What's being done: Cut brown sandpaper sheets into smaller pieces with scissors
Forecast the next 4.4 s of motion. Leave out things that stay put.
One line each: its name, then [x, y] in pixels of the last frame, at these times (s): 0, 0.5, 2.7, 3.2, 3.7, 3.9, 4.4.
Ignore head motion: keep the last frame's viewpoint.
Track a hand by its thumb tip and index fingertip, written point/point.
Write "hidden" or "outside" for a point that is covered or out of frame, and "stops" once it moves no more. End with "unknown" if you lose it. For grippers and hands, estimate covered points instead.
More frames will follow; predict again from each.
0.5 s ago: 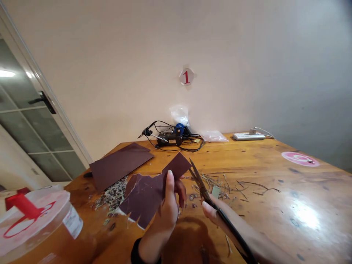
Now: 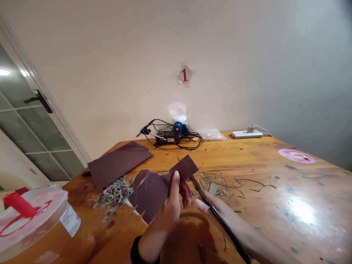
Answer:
black-handled metal scissors: [207, 199] [207, 200] [206, 196] [206, 193] [206, 191] [208, 188] [243, 174]
notched brown sandpaper piece: [158, 189] [159, 187] [169, 185] [173, 185] [177, 188] [176, 188] [190, 208]
left hand: [178, 171]/[188, 202] [178, 170]/[187, 201] [189, 171]/[192, 189] [196, 175]/[195, 197] [197, 175]/[198, 210] [196, 176]/[200, 199] [205, 189]/[202, 211]
right hand: [193, 200]/[184, 192] [193, 200]/[188, 201] [195, 190]/[209, 214] unknown

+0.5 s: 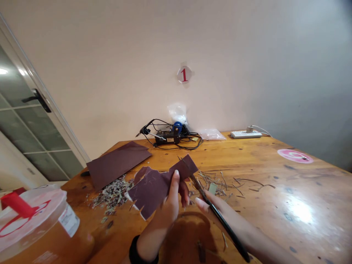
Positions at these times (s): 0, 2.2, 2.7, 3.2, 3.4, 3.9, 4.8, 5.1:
black-handled metal scissors: [207, 199] [205, 195] [205, 193] [205, 191] [207, 187] [242, 173] [235, 175] [251, 178]
notched brown sandpaper piece: [158, 187] [169, 184] [173, 184] [176, 188] [175, 188] [190, 208] [174, 193] [176, 191]
left hand: [178, 170]/[187, 200] [189, 170]/[192, 189] [196, 174]/[195, 196] [196, 175]/[198, 209] [195, 176]/[199, 198] [204, 189]/[202, 210] [200, 182]/[207, 212] [200, 180]/[201, 218]
right hand: [192, 200]/[188, 201] [194, 190]/[209, 213] unknown

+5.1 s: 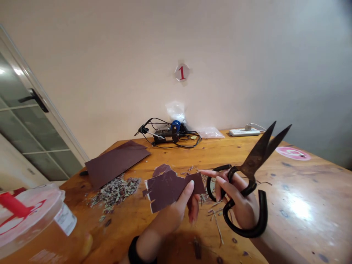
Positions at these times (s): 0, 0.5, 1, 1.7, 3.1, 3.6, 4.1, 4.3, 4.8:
black-handled metal scissors: [245, 176] [237, 177] [233, 174] stops
notched brown sandpaper piece: [172, 189] [174, 187] [178, 191] stops
left hand: [196, 178]/[196, 216] [196, 179]/[199, 210] [201, 180]/[200, 213] [201, 181]/[202, 207] [202, 182]/[203, 209] [203, 182]/[202, 212] [202, 182]/[203, 210] [202, 182]/[204, 209] [204, 183]/[203, 212]
right hand: [218, 174]/[224, 188] [204, 179]/[217, 188] [203, 178]/[218, 182] [204, 178]/[216, 181] stops

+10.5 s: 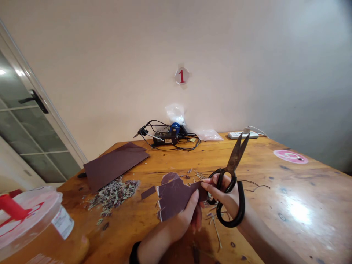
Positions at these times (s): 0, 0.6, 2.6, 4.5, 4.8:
black-handled metal scissors: [229, 176] [229, 176] [229, 177] [200, 203] [200, 203]
notched brown sandpaper piece: [178, 196] [178, 196] [171, 194] [160, 185] [161, 186]
left hand: [202, 187]/[203, 212] [202, 187]/[202, 214] [194, 187]/[195, 217] [174, 173]/[175, 202] [175, 173]/[177, 201]
right hand: [201, 181]/[213, 184] [202, 181]/[214, 185] [201, 181]/[214, 187] [186, 215]/[189, 208] [189, 208]/[185, 204]

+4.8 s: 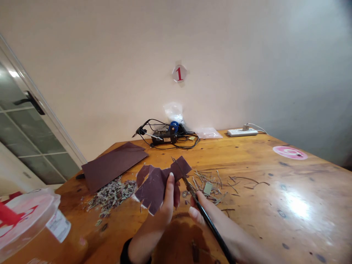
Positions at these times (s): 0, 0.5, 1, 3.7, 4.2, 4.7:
black-handled metal scissors: [198, 202] [197, 202] [198, 204] hidden [204, 197] [203, 195]
notched brown sandpaper piece: [158, 186] [160, 185] [161, 184] [171, 188] stops
left hand: [173, 172]/[175, 201] [175, 172]/[178, 194] [176, 171]/[177, 197] [187, 178]/[187, 201] [188, 178]/[183, 214] [186, 178]/[182, 214]
right hand: [187, 207]/[184, 203] [187, 207]/[185, 211] [184, 205]/[186, 214] unknown

